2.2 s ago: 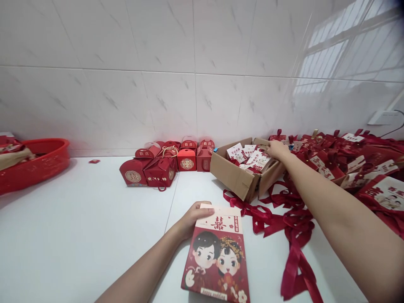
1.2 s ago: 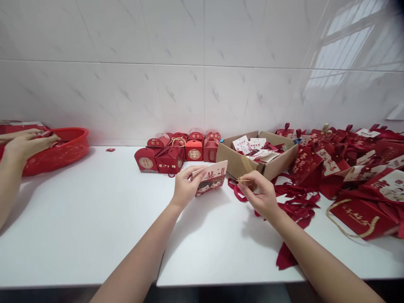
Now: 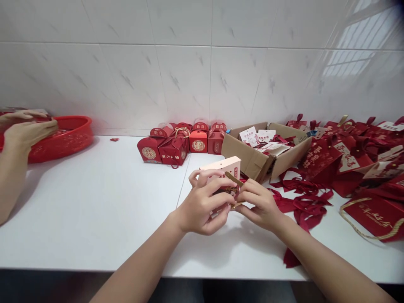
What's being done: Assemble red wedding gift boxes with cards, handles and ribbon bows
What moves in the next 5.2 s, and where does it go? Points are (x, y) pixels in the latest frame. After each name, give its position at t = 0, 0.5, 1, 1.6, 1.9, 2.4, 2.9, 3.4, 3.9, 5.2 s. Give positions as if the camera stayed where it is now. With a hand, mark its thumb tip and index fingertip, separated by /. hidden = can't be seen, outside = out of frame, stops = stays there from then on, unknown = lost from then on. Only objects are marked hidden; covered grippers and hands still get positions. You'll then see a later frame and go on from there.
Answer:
gold strap handle: (234, 183) (239, 193) (241, 187) (240, 202) (239, 205) (236, 202) (239, 211) (238, 201) (236, 216) (238, 213)
left hand: (225, 204)/(234, 207) (226, 199)/(232, 204) (231, 209)/(239, 212) (240, 203)/(238, 207) (243, 202)/(237, 208) (242, 197)/(235, 207) (245, 208)/(239, 215) (244, 196)/(237, 200) (238, 224)/(231, 223) (208, 242)/(214, 234)
right hand: (234, 204)/(235, 206) (230, 204)/(235, 199) (240, 211)/(242, 216) (243, 207)/(243, 213) (241, 209)/(240, 214) (241, 205)/(241, 206) (241, 215)/(240, 218) (241, 207)/(241, 203) (231, 225)/(234, 225) (231, 214)/(237, 217)

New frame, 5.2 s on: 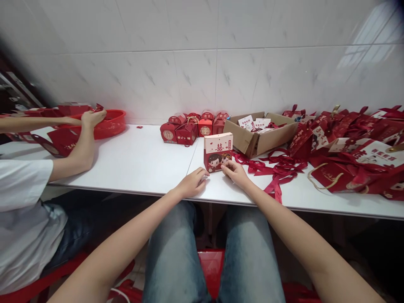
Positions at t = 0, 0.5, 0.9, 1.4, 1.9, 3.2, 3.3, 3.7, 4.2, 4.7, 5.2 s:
gold strap handle: (226, 166) (225, 166) (225, 168) (225, 170) (225, 171) (223, 170) (223, 168) (226, 130) (238, 133) (223, 139) (218, 140)
left hand: (206, 180)/(210, 178) (204, 181)/(208, 180) (203, 184)/(207, 184) (203, 186)/(208, 184) (203, 186)/(208, 183) (200, 176)/(201, 169) (194, 160)/(189, 153) (212, 142)/(210, 127) (208, 145)/(215, 141) (212, 142)/(212, 140) (212, 142)/(212, 141)
right hand: (221, 165)/(225, 170) (222, 164)/(225, 168) (222, 165)/(225, 169) (221, 166)/(225, 171) (221, 165)/(225, 171) (218, 168)/(222, 174) (218, 164)/(221, 169) (226, 129)/(229, 133) (238, 127)/(241, 128) (221, 139)/(221, 141) (218, 141)/(219, 143)

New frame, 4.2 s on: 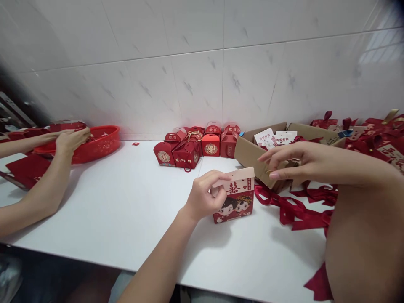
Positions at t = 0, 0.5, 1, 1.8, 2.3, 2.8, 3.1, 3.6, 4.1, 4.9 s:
cartoon couple wedding gift box: (235, 197) (234, 199) (235, 200) (237, 205) (239, 212) (236, 214) (234, 216) (221, 207) (227, 191) (233, 195)
gold strap handle: (275, 173) (246, 179) (237, 178) (237, 181) (240, 189) (239, 184) (235, 189) (233, 177) (232, 172) (228, 183)
left hand: (221, 187)/(232, 181) (227, 181)/(226, 178) (226, 182)/(227, 179) (234, 192)/(231, 186) (246, 210)/(237, 195) (238, 189)/(232, 193) (238, 200)/(231, 196) (220, 185)/(215, 190) (225, 191)/(225, 194) (224, 191)/(230, 197)
right hand: (276, 162)/(280, 161) (243, 180)/(242, 181) (238, 181)/(237, 183) (238, 186)/(253, 180) (241, 197)/(246, 193) (234, 193)/(241, 187) (233, 200)/(238, 188) (248, 192)/(239, 171) (239, 176)/(232, 178) (233, 188)/(229, 196)

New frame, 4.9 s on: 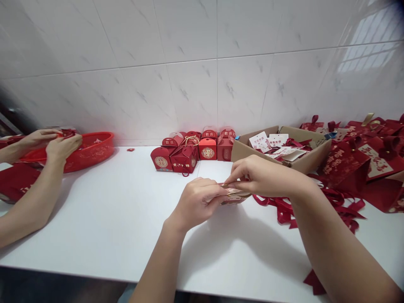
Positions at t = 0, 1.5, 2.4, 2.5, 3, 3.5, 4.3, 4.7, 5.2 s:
cartoon couple wedding gift box: (232, 197) (229, 199) (230, 199) (230, 198) (230, 198) (229, 198) (228, 213) (226, 209) (226, 208)
gold strap handle: (229, 185) (234, 191) (233, 191) (233, 191) (231, 190) (230, 189) (234, 186) (235, 185) (226, 177)
left hand: (224, 194)/(230, 199) (224, 195)/(227, 195) (225, 195)/(229, 195) (225, 195)/(228, 195) (222, 194)/(226, 194) (223, 194)/(227, 195) (225, 191)/(215, 184) (225, 191)/(213, 184) (226, 193)/(217, 176)
right hand: (233, 190)/(230, 198) (231, 203)/(232, 197) (233, 199)/(238, 198) (233, 199)/(238, 198) (234, 194)/(240, 193) (231, 195)/(238, 197) (229, 192)/(242, 191) (232, 192)/(239, 191) (227, 176)/(223, 170)

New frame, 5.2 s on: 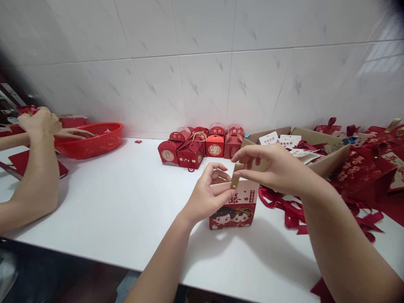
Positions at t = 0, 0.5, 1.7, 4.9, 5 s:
cartoon couple wedding gift box: (234, 206) (231, 207) outside outside outside
gold strap handle: (237, 175) (231, 173) outside hidden hidden
left hand: (235, 191)/(226, 173) (236, 184)/(234, 183) (196, 233)/(197, 223) (191, 232)/(185, 211) (191, 232)/(185, 212)
right hand: (238, 174)/(234, 167) (239, 169)/(233, 158) outside unknown

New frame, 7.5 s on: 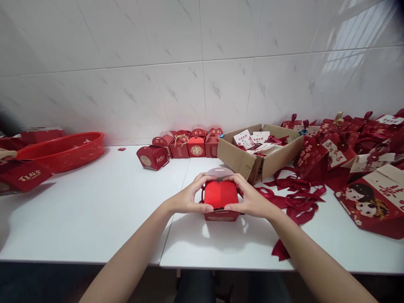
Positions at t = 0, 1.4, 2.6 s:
dark red gift box with cord handles: (221, 199) (218, 197) (209, 189)
left hand: (214, 210)/(220, 179) (212, 207)/(215, 178) (205, 178)/(208, 175)
right hand: (223, 209)/(221, 181) (234, 212)/(225, 172) (292, 240)/(280, 232)

